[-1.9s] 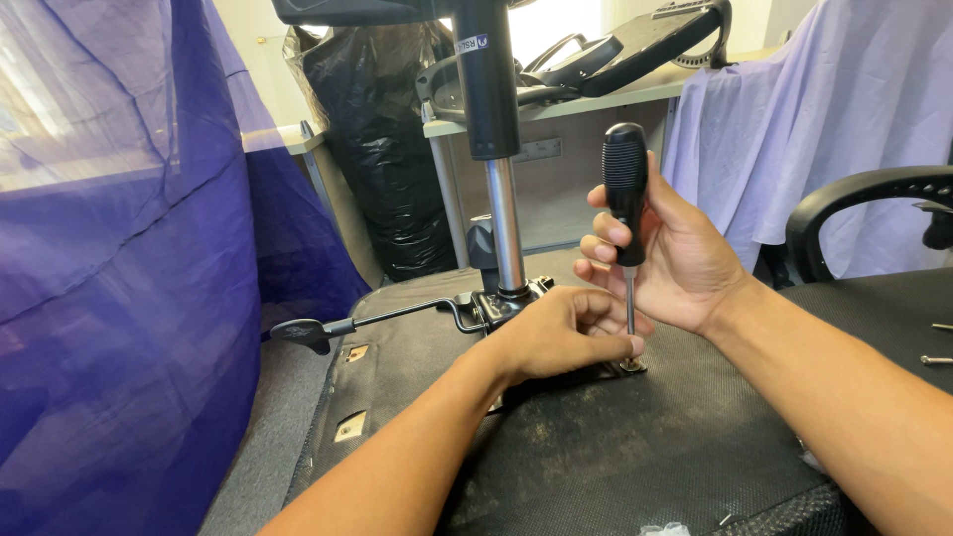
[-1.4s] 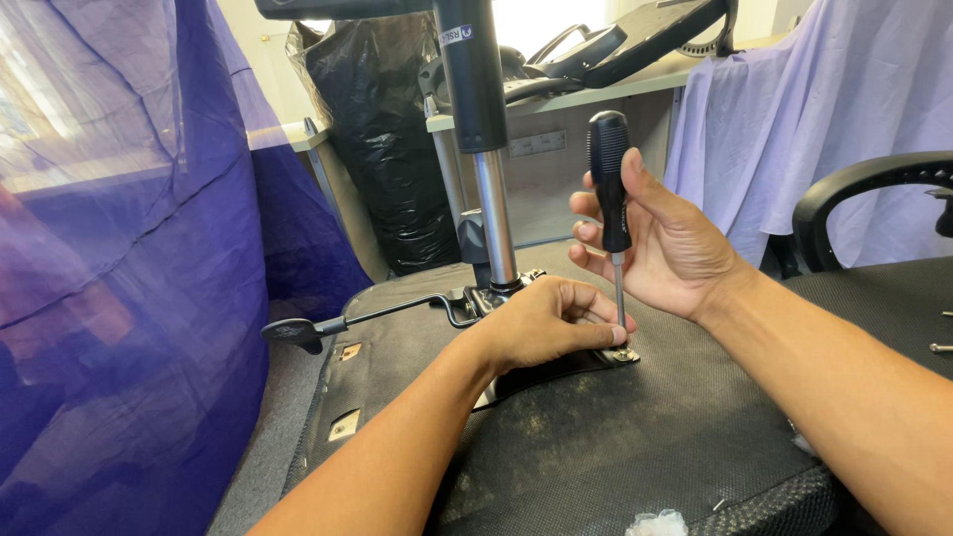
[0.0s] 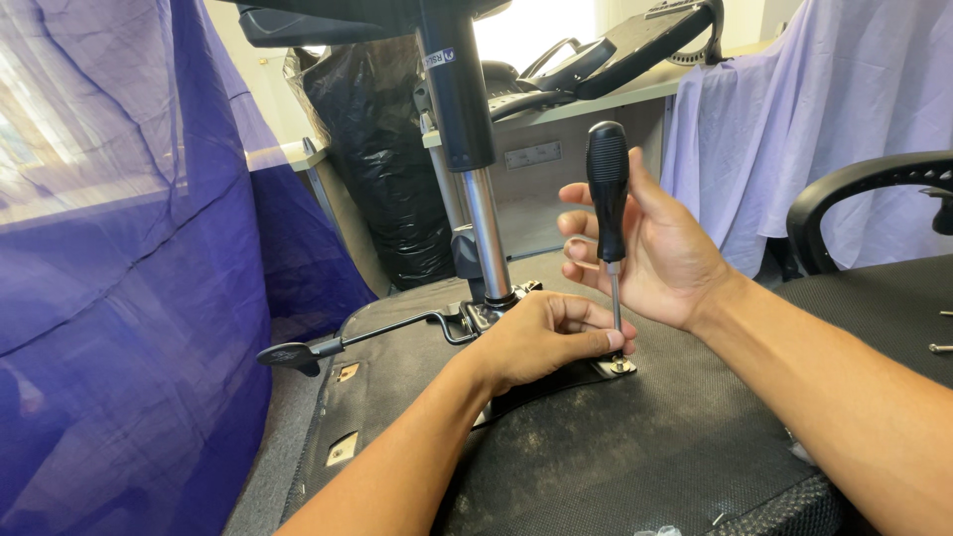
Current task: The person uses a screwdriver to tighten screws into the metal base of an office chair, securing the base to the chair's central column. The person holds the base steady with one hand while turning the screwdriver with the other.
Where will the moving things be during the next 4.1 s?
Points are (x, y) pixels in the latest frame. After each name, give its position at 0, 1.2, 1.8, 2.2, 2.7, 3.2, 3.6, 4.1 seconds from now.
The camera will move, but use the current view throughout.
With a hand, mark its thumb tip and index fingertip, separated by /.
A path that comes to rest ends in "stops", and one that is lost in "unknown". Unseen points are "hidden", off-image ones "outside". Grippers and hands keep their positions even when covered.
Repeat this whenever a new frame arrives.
black-handled screwdriver: (610, 226) (612, 224) (620, 228) (618, 225) (606, 226) (596, 228) stops
left hand: (617, 341)/(627, 338) (616, 338)/(614, 344) (604, 335)/(627, 333) (612, 336)/(616, 338) (620, 334)/(625, 342) (620, 344)/(606, 350) stops
right hand: (635, 161)/(572, 202) (659, 136)/(600, 173) (662, 143)/(589, 184) (648, 142)/(585, 193) (641, 148)/(590, 185) (634, 152)/(563, 197) (635, 157)/(564, 204) (622, 164)/(586, 215)

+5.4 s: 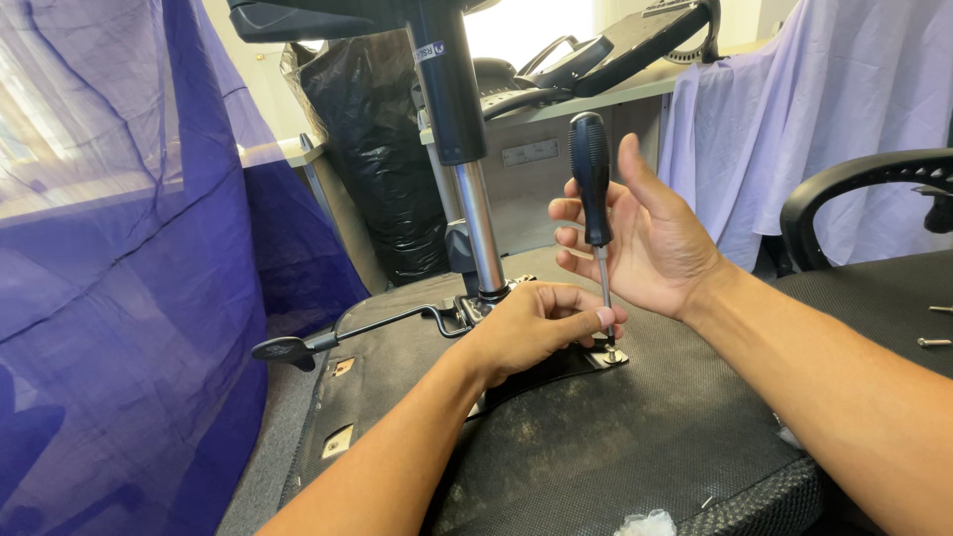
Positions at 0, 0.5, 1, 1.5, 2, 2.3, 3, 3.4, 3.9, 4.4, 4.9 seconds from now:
black-handled screwdriver: (596, 217) (607, 214) (593, 216) (601, 213) (597, 216) (589, 214) (602, 215) (614, 202) (619, 198) (545, 212) (594, 286)
silver screw: (612, 350) (612, 351) (610, 351) (609, 351) (610, 351) (607, 349) (614, 351) (614, 347) (607, 333) (591, 317) hidden
left hand: (612, 319)/(619, 327) (608, 320)/(617, 324) (607, 321)/(604, 321) (608, 320)/(619, 322) (613, 325)/(605, 327) (615, 324)/(602, 324) (605, 360)/(623, 335) (606, 360)/(624, 331) (614, 350)/(619, 323) (598, 328)/(599, 321) (579, 305)/(575, 316)
right hand: (635, 143)/(572, 193) (620, 144)/(583, 198) (618, 150)/(585, 185) (624, 150)/(573, 191) (636, 142)/(573, 191) (618, 146)/(576, 196) (619, 152)/(576, 199) (631, 145)/(589, 184) (638, 135)/(592, 182) (555, 215)/(573, 259) (589, 322)/(615, 325)

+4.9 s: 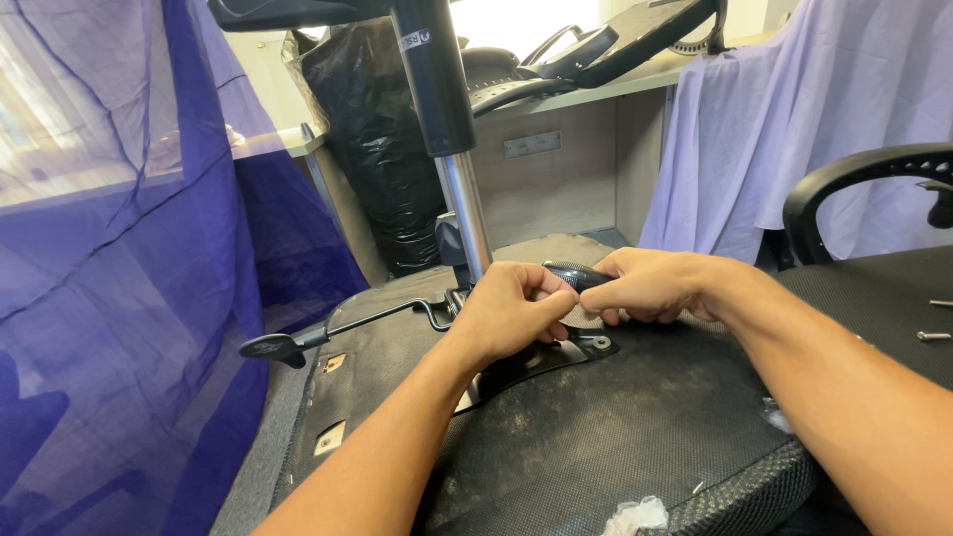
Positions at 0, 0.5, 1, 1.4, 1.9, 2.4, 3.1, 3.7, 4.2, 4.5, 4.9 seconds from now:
black-handled screwdriver: (588, 278) (607, 286) (618, 289) (608, 233) (589, 231) (590, 228) (570, 234) (589, 248) (599, 280) (610, 282) (738, 251)
metal washer: (602, 342) (602, 344) (615, 338) (587, 271) (561, 264) (562, 265) (556, 276) (552, 283) hidden hidden hidden
left hand: (571, 297)/(568, 308) (572, 291)/(570, 297) (563, 266)/(559, 269) (563, 272)/(560, 264) (565, 267)/(561, 257) (558, 266)/(561, 256) (559, 273)/(548, 258) (507, 224)/(492, 226) (532, 242)/(519, 239) stops
right hand: (582, 314)/(608, 318) (592, 342)/(612, 323) (599, 327)/(635, 330) (580, 258)/(601, 275) (568, 256)/(575, 269) (569, 253)/(572, 266) (546, 260)/(556, 266) (565, 274)/(582, 278) (588, 297)/(611, 287) (602, 299)/(621, 292) (721, 274)/(746, 272)

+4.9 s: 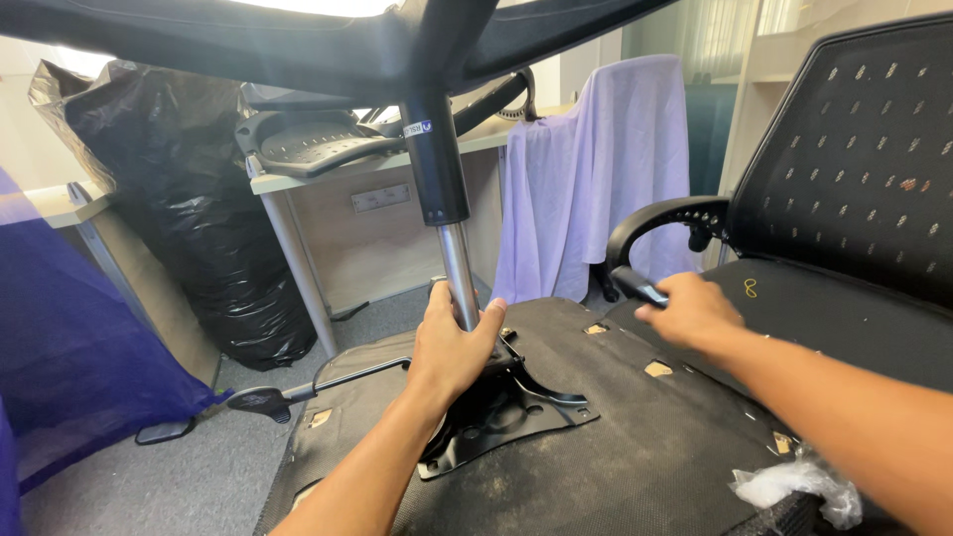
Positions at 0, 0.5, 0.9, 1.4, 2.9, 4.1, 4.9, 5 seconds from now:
black-handled screwdriver: (646, 292) (752, 323) (658, 274) (583, 304) (506, 294) (557, 290) (641, 310) (641, 310)
office chair seat with column and base: (500, 420) (500, 420) (500, 420) (498, 429) (505, 416) (517, 418) (537, 406) (535, 408)
left hand: (500, 304)/(471, 303) (500, 305)/(471, 303) (486, 315)/(470, 301) (480, 320)/(457, 307) (503, 306)/(468, 297) (542, 356)/(442, 327) (516, 373)/(461, 327) (517, 376)/(462, 325)
right hand: (639, 313)/(653, 308) (747, 346)/(762, 349) (646, 292)/(675, 306) (561, 335)/(604, 323) (509, 311)/(518, 313) (547, 319)/(573, 316) (635, 334)/(675, 335) (640, 333)/(680, 332)

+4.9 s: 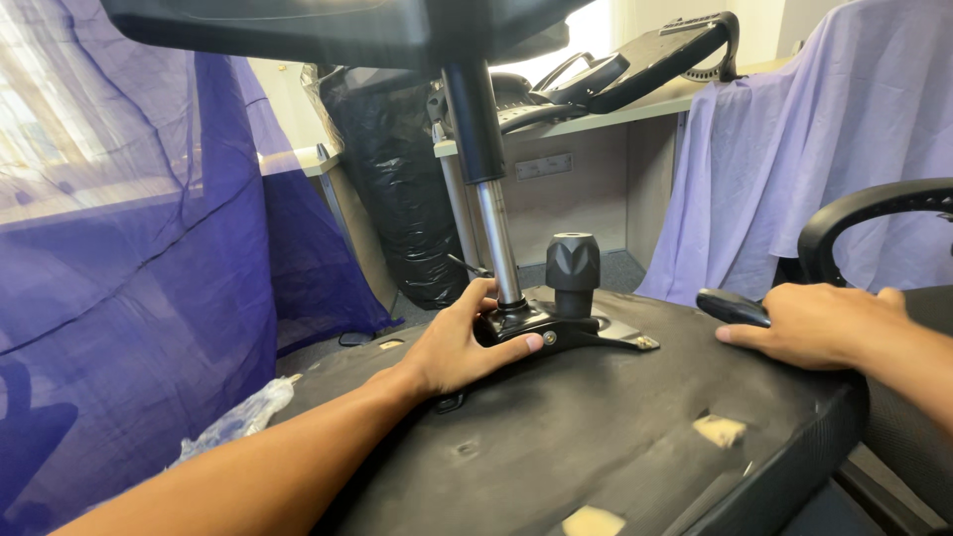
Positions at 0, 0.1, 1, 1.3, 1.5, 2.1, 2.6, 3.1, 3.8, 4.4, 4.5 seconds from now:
black-handled screwdriver: (740, 310) (743, 311) (685, 273) (721, 279) (741, 284) (655, 255) (662, 214) (664, 248) (674, 248) (636, 277) (639, 279)
office chair seat with column and base: (539, 380) (536, 381) (489, 378) (457, 378) (449, 384) (412, 407) stops
brass-colored screw with washer: (645, 341) (645, 341) (645, 341) (645, 341) (645, 341) (645, 341) (645, 341) (648, 383) (654, 386) hidden hidden
left hand: (531, 344)/(502, 292) (530, 347)/(502, 289) (514, 356)/(501, 283) (501, 352)/(501, 281) (495, 349)/(498, 278) (523, 315)/(505, 296) (519, 317)/(498, 311) (516, 313)/(473, 311) (624, 386)/(634, 380) (664, 391)/(639, 375) (666, 378)/(635, 370)
right hand: (721, 336)/(787, 349) (731, 336)/(798, 347) (652, 310)/(705, 305) (679, 316)/(739, 315) (695, 322)/(756, 331) (637, 275)/(668, 298) (672, 141)/(650, 201) (708, 170)/(655, 239) (714, 168)/(666, 243) (612, 231)/(596, 276) (613, 227)/(604, 276)

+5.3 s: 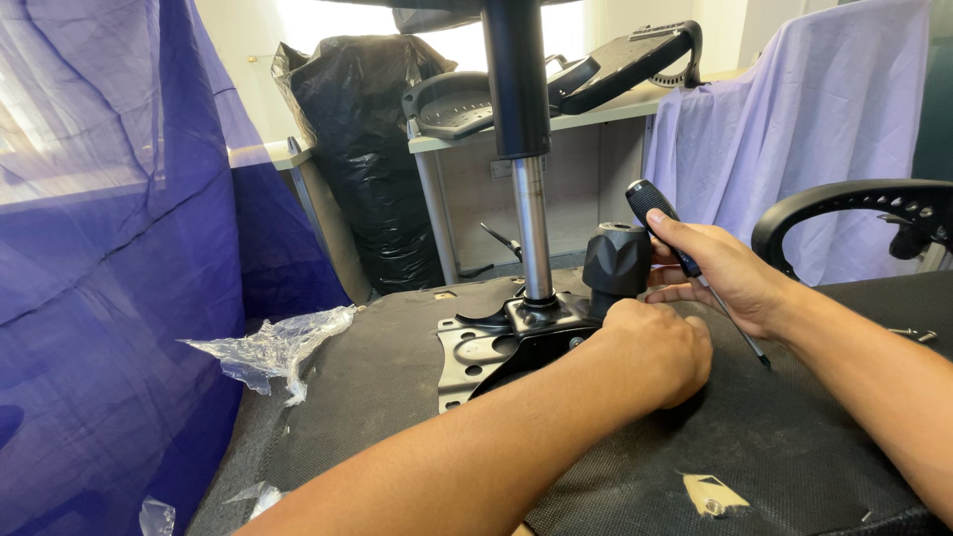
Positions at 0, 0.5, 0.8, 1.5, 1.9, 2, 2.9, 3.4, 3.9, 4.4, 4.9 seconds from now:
black-handled screwdriver: (683, 258) (685, 257) (684, 259) (681, 254) (718, 212) (724, 209) (685, 229) (671, 235) (694, 227) (686, 226) (698, 225)
left hand: (687, 362)/(673, 342) (694, 359)/(675, 345) (689, 366)/(672, 360) (617, 271)/(603, 301) (552, 246)/(547, 289) (553, 245)/(551, 286) (556, 247)/(553, 299) (555, 245)/(552, 297) (558, 245)/(545, 278) (555, 247)/(544, 286) (553, 249)/(540, 291)
right hand: (658, 216)/(637, 256) (657, 216)/(633, 254) (657, 216)/(636, 254) (654, 212)/(639, 252) (733, 150)/(699, 193) (756, 142)/(714, 185) (709, 161)/(663, 197) (701, 163)/(659, 203) (731, 159)/(683, 216) (728, 153)/(652, 194) (748, 137)/(685, 193)

